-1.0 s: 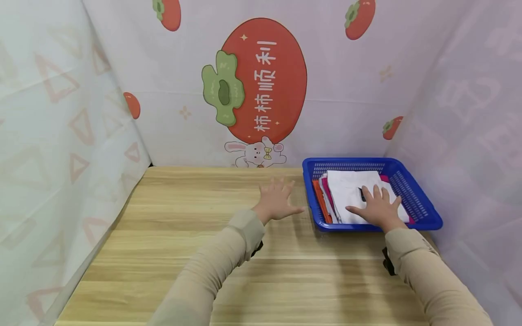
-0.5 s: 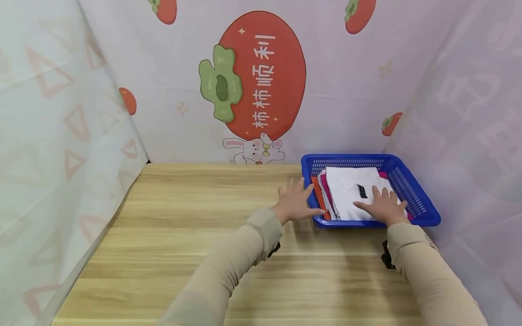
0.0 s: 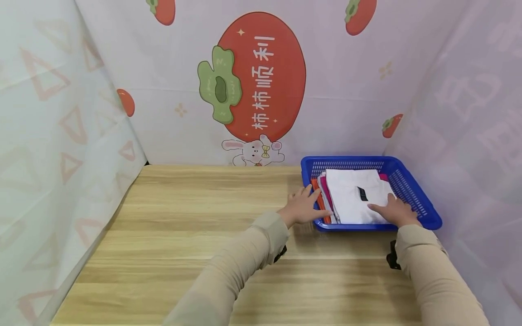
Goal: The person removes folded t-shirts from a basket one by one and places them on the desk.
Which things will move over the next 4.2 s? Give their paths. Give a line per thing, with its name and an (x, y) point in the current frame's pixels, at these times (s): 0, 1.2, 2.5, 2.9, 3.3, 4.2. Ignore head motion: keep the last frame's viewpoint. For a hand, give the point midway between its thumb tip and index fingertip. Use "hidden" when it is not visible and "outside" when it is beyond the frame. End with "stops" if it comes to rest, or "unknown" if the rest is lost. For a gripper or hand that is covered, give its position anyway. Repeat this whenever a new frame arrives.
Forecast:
left hand: (328, 200) (346, 215) (341, 202) (346, 205) stops
right hand: (382, 200) (392, 212) (391, 208) (396, 204) stops

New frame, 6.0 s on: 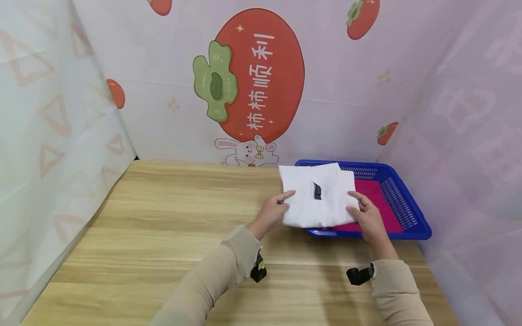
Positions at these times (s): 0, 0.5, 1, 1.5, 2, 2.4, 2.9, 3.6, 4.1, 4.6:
folded white t-shirt with black label: (317, 195) (302, 197) (285, 199) (272, 199) (259, 201) (252, 206) (251, 206) (253, 199) stops
left hand: (293, 200) (276, 200) (259, 203) (244, 201) (233, 202) (228, 205) (230, 206) (229, 202) (227, 210) (227, 211)
right hand: (348, 199) (332, 202) (316, 203) (300, 202) (285, 202) (277, 205) (274, 207) (276, 205) (279, 211) (279, 212)

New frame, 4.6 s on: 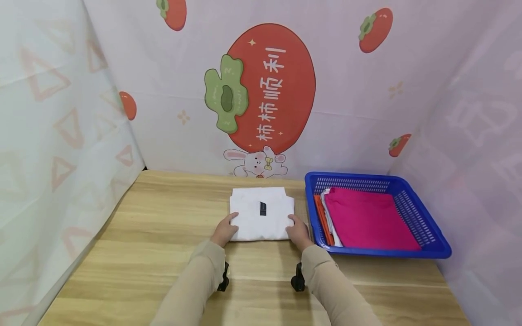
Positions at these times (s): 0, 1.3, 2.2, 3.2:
left hand: (236, 222) (244, 212) (263, 212) (288, 215)
right hand: (289, 224) (284, 218) (301, 213) (339, 219)

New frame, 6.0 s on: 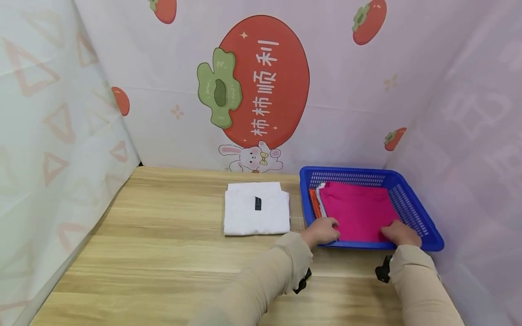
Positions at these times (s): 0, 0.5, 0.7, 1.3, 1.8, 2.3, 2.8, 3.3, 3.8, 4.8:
left hand: (341, 233) (344, 232) (344, 233) (345, 238) (346, 233) (347, 229) (346, 222) (350, 222) (344, 218) (338, 213)

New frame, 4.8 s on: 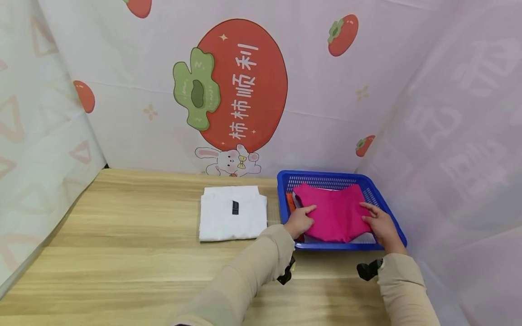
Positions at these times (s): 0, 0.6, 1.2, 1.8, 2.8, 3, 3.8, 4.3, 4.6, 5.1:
folded magenta t-shirt: (334, 211) (331, 208) (313, 203) (287, 204) (226, 210) (215, 212) (174, 219) (161, 211) (156, 210) (150, 213)
left hand: (314, 215) (310, 210) (288, 202) (260, 202) (199, 207) (186, 208) (147, 212) (133, 204) (126, 204) (115, 213)
right hand: (364, 210) (362, 205) (347, 202) (323, 207) (262, 213) (249, 213) (205, 220) (190, 212) (184, 212) (180, 222)

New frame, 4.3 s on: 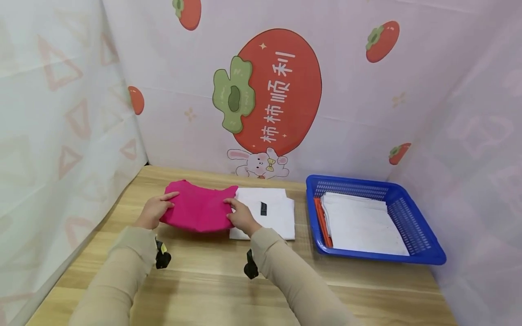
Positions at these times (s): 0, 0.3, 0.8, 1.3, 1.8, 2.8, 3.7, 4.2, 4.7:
folded magenta t-shirt: (199, 206) (194, 206) (189, 208) (189, 211) (191, 209) stops
left hand: (173, 199) (167, 198) (157, 206) (157, 210) (162, 207) (169, 200) (211, 201) (230, 205) (252, 204)
right hand: (224, 210) (218, 209) (213, 218) (214, 226) (215, 223) (232, 215) (262, 214) (287, 218) (317, 214)

